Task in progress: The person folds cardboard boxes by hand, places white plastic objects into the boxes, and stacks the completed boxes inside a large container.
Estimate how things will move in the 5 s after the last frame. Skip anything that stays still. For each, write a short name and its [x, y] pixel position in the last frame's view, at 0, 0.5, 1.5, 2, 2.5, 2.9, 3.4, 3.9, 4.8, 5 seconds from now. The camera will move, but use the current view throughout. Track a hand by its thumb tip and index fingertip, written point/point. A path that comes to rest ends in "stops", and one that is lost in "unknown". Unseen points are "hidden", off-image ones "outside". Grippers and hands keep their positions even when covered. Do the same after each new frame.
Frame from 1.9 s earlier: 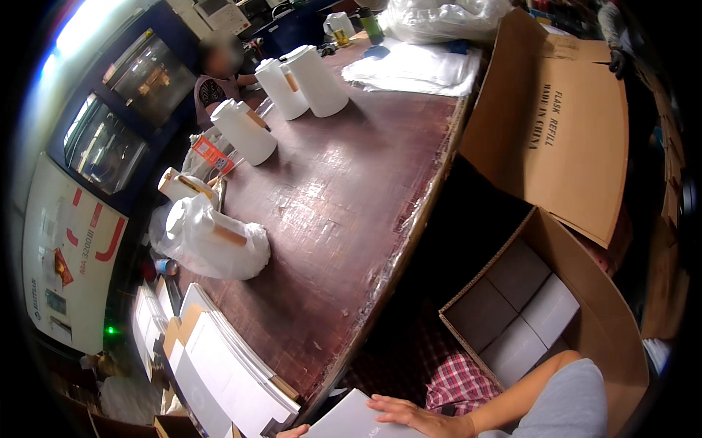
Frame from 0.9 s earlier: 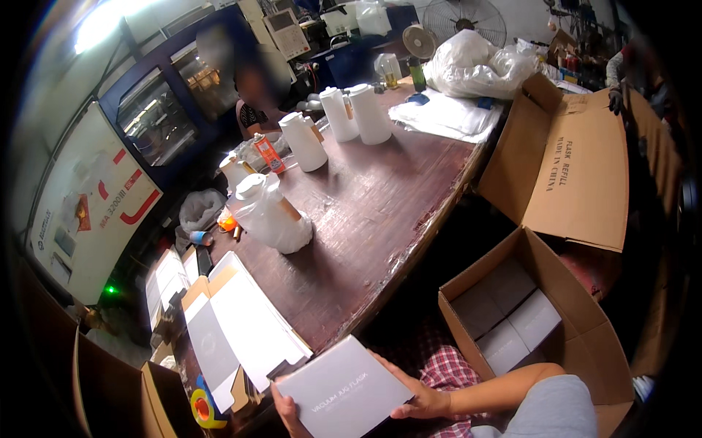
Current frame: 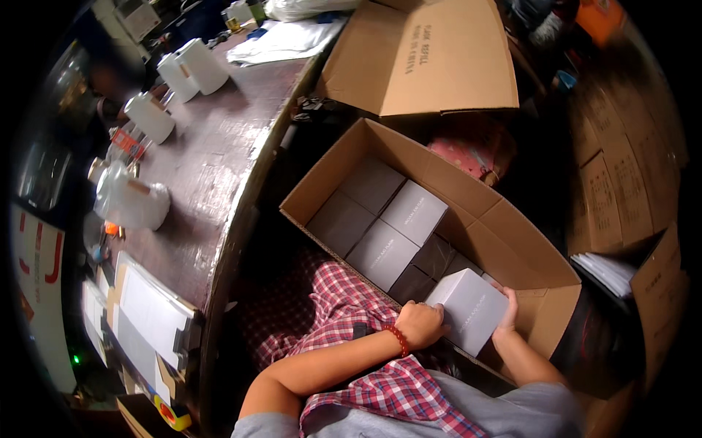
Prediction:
white printed flask box: [467, 311] [420, 287] hidden hidden hidden hidden hidden hidden hidden hidden
white folding flask box: [143, 323] [143, 323] [146, 326] [129, 325] [67, 271] [153, 338] [151, 353] [135, 358] [191, 381] [198, 376]
left hand: [450, 329]/[430, 316] [436, 323]/[459, 306] [184, 373]/[161, 389] [140, 382]/[131, 384] unknown
right hand: [505, 285]/[494, 286] [448, 269]/[436, 276] [206, 332]/[186, 289] [176, 318]/[163, 288] [133, 154]/[158, 125] [177, 120]/[190, 84] [143, 262]/[124, 220] [88, 274]/[77, 245] [174, 370]/[128, 341] [166, 349]/[122, 324]

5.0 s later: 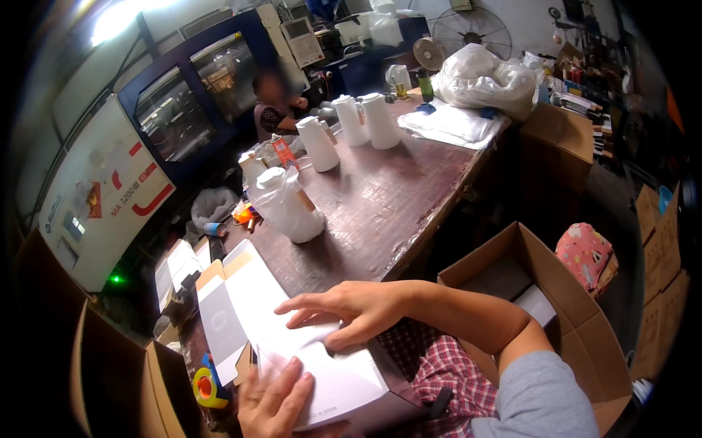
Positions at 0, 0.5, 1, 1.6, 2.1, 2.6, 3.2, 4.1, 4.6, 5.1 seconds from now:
white folding flask box: [335, 381] [307, 348] [384, 336] [283, 348] [289, 346] [292, 347] [333, 350] [305, 366] [315, 365] [327, 379]
white flask in plastic bag: [287, 206] [287, 206] [287, 206] [287, 206] [287, 206] [333, 243] [372, 129] [317, 377] hidden hidden
left hand: [338, 420]/[310, 381] [257, 349]/[243, 340] [296, 309]/[302, 289] [247, 347]/[249, 339] [247, 359]/[258, 346] [248, 351]/[251, 322] [284, 321]/[286, 297] [251, 354]/[251, 331] [307, 367]/[255, 332] [306, 378]/[276, 354]
right hand: [332, 347]/[278, 307] [380, 296]/[367, 271] [442, 275]/[429, 251] [313, 257]/[305, 252] [316, 204]/[306, 197] [334, 203]/[327, 201] [451, 51]/[410, 15] [327, 297]/[310, 291] [359, 395]/[334, 366] [348, 386]/[340, 375]

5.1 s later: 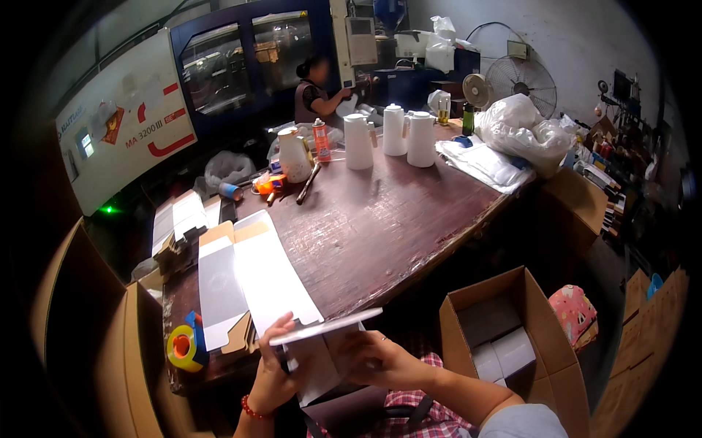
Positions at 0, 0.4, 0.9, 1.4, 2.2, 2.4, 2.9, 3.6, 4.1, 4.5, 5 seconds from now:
white folding flask box: [335, 367] [341, 365] [331, 355] [339, 348] [334, 344] [330, 347] [322, 354] [323, 367] [315, 375] [437, 337] [550, 369]
left hand: [309, 362]/[289, 331] [309, 393]/[311, 356] [326, 405]/[317, 356] [328, 392]/[322, 358] [328, 387]/[314, 368] [324, 386]/[317, 372] [295, 392]/[302, 386] [269, 363]/[263, 339] [278, 373]/[272, 345] [364, 367]/[359, 327] [526, 381]/[523, 374]
right hand: [353, 377]/[349, 365] [361, 346]/[361, 329] [356, 389]/[342, 361] [364, 377]/[357, 348] [361, 372]/[365, 358] [361, 372]/[360, 360] [352, 386]/[353, 376] [358, 378]/[358, 334] [346, 395]/[350, 352] [481, 361]/[500, 293] [593, 346]/[584, 354]

